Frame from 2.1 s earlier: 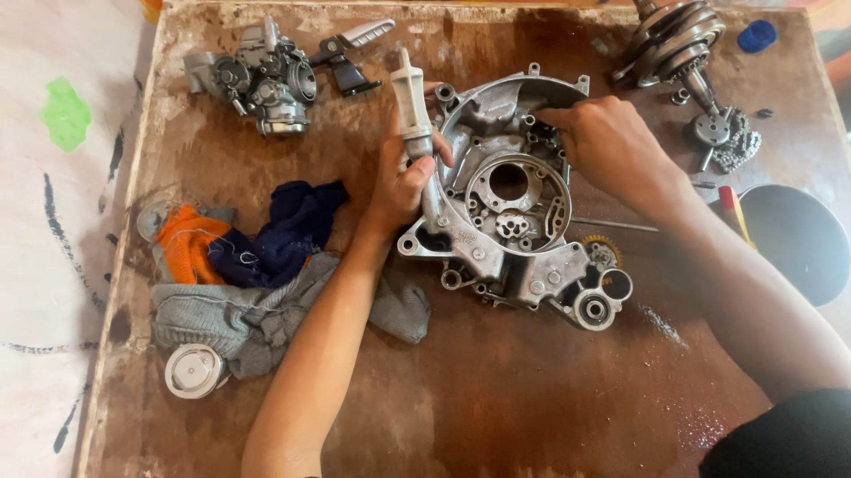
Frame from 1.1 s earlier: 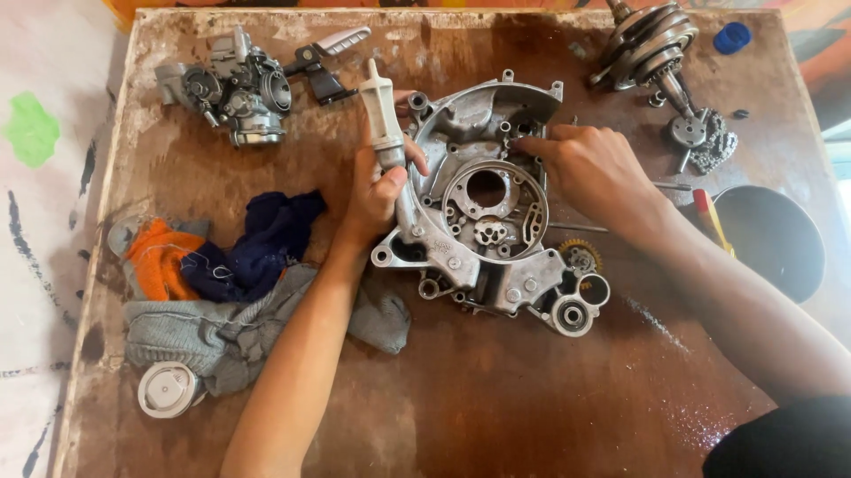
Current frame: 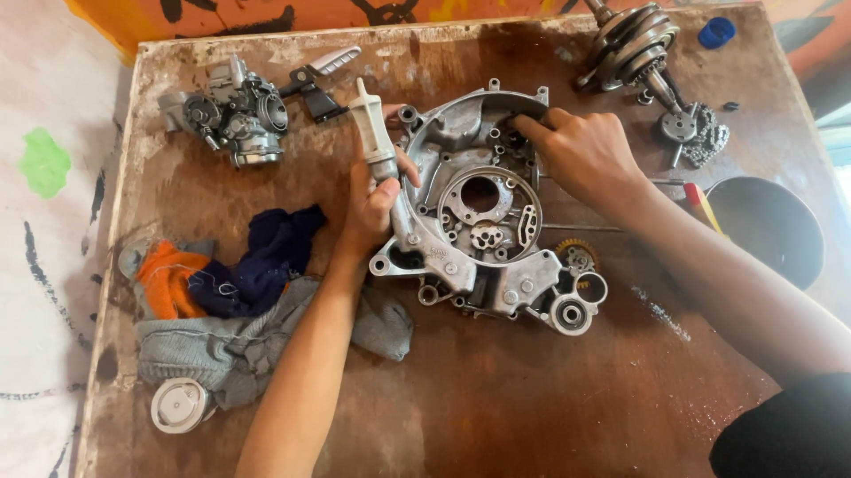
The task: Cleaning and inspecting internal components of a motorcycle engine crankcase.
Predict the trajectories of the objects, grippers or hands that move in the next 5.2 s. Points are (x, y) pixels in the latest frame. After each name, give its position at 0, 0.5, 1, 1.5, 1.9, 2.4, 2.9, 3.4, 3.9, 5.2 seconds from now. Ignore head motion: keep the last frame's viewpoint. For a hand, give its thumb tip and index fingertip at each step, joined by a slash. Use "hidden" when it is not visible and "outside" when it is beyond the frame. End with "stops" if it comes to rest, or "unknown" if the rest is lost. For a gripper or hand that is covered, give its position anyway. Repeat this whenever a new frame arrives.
folded brown sandpaper strip: (513, 121) hidden hidden hidden (532, 123) (514, 119) hidden hidden hidden hidden
right hand: (545, 144)/(516, 119) (539, 133)/(530, 116) (529, 120)/(502, 115) (536, 133)/(509, 128) (527, 138)/(528, 111) (530, 136)/(516, 116) (517, 133)/(505, 117) (519, 125)/(506, 110) (528, 144)/(514, 127) (522, 143)/(510, 129)

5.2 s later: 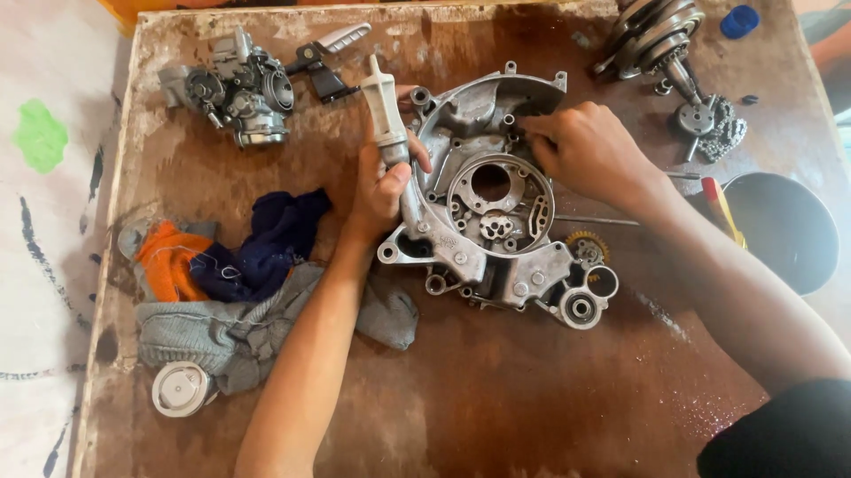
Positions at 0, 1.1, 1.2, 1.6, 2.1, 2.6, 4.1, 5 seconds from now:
folded brown sandpaper strip: hidden (531, 117) (529, 101) (564, 117) (593, 56) (567, 105) (509, 100) (476, 99)
right hand: (536, 132)/(524, 117) (546, 127)/(527, 116) (546, 124)/(536, 117) (557, 131)/(549, 112) (600, 54)/(612, 27) (543, 132)/(541, 113) (497, 91)/(495, 76) (464, 104)/(459, 81)

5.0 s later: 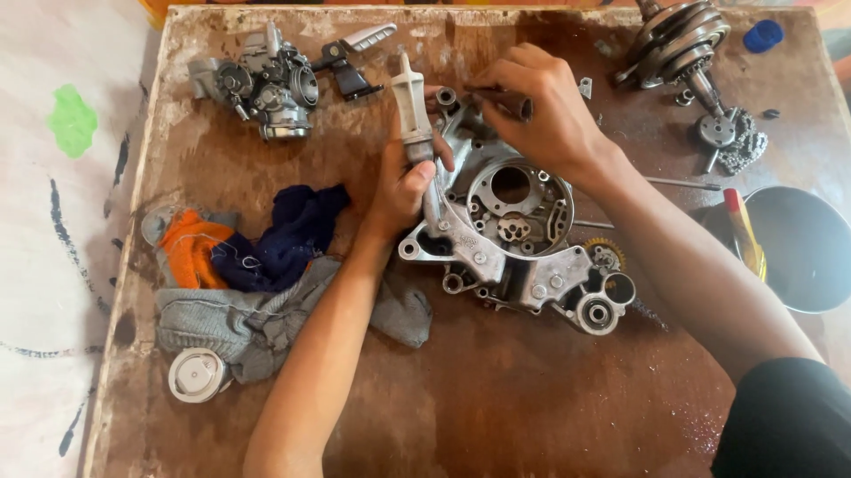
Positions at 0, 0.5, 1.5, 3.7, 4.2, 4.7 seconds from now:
folded brown sandpaper strip: (503, 101) (488, 102) (459, 134) hidden hidden (760, 154)
left hand: (430, 166)/(433, 93) (431, 166)/(434, 91) (427, 167)/(437, 121) (432, 183)/(433, 111) stops
right hand: (489, 105)/(487, 83) (469, 104)/(455, 86) (483, 128)/(448, 99) (793, 277)/(791, 259) unknown

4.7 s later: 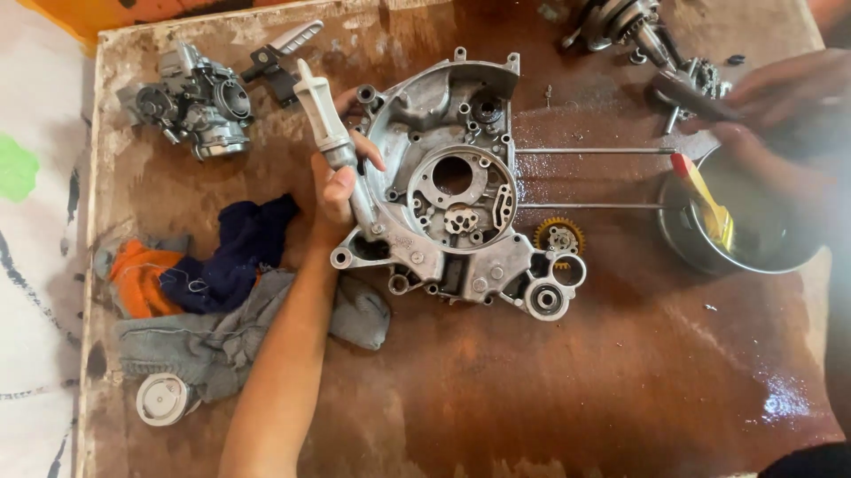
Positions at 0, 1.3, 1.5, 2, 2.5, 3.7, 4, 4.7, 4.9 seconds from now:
silver engine crankcase half: (455, 197) (437, 191) (439, 190) (438, 189) (439, 193) (429, 194) stops
folded brown sandpaper strip: (694, 98) (468, 77) (464, 78) (454, 81) (464, 75) (458, 72) (457, 68) (456, 61) (468, 65)
left hand: (348, 172)/(354, 95) (343, 161)/(345, 86) (344, 162)/(351, 91) (339, 165)/(358, 118) (341, 166)/(355, 105) (335, 169)/(343, 93) stops
right hand: (764, 144)/(778, 119) (487, 99)/(473, 68) (487, 108)/(470, 90) (483, 107)/(452, 79) (501, 87)/(458, 68) (505, 55)/(449, 57) (486, 82)/(490, 42) (464, 83)/(498, 54) (484, 74)/(517, 35)

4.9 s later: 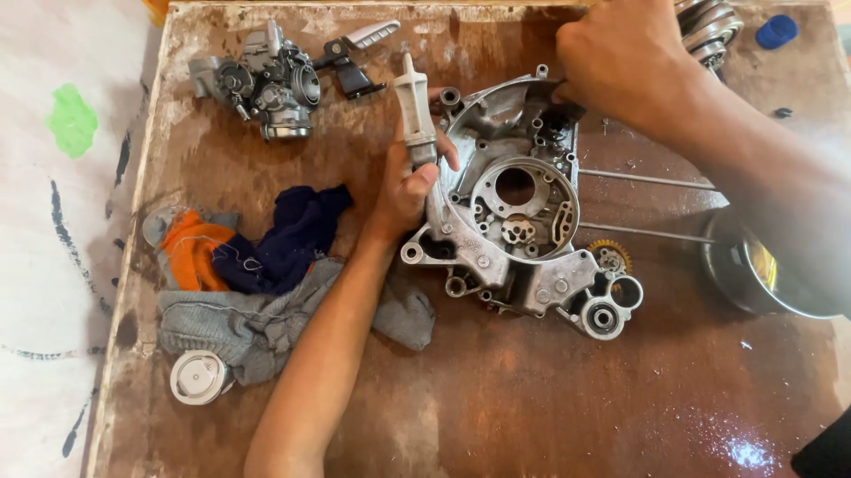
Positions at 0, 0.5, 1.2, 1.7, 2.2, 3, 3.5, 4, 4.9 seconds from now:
folded brown sandpaper strip: (548, 90) (543, 84) (562, 90) hidden hidden hidden hidden hidden (528, 90)
right hand: (562, 100)/(602, 68) (549, 104)/(567, 70) (575, 107)/(611, 74) (540, 95)/(569, 62) (571, 61)/(579, 58) (459, 101)/(486, 125) (525, 90)/(535, 54) (555, 83)/(575, 71) (522, 96)/(551, 88)

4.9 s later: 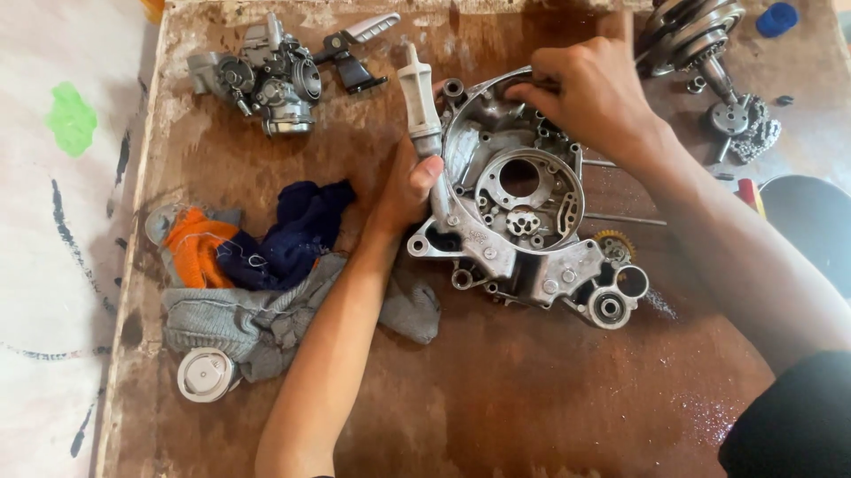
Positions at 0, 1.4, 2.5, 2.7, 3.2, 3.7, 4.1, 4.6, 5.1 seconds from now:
silver engine crankcase half: (520, 200) (517, 200) (519, 204) (514, 206) (503, 217) (498, 219) (506, 219) (511, 213) (513, 207)
folded brown sandpaper strip: (524, 82) (506, 87) (526, 88) (517, 96) (503, 101) (512, 109) (468, 162) (482, 168) (503, 116)
left hand: (434, 165)/(440, 90) (438, 163)/(438, 89) (423, 196)/(427, 133) (418, 212)/(421, 150) (399, 235)/(400, 172) (380, 249)/(384, 183) (415, 210)/(415, 141) (432, 182)/(427, 112) (427, 179)/(425, 108)
right hand: (518, 88)/(547, 80) (509, 101)/(525, 97) (526, 124)/(524, 94) (523, 126)/(525, 96) (512, 133)/(511, 93) (518, 144)/(509, 114) (496, 170)/(478, 155) (491, 169)/(503, 173) (516, 144)/(508, 114)

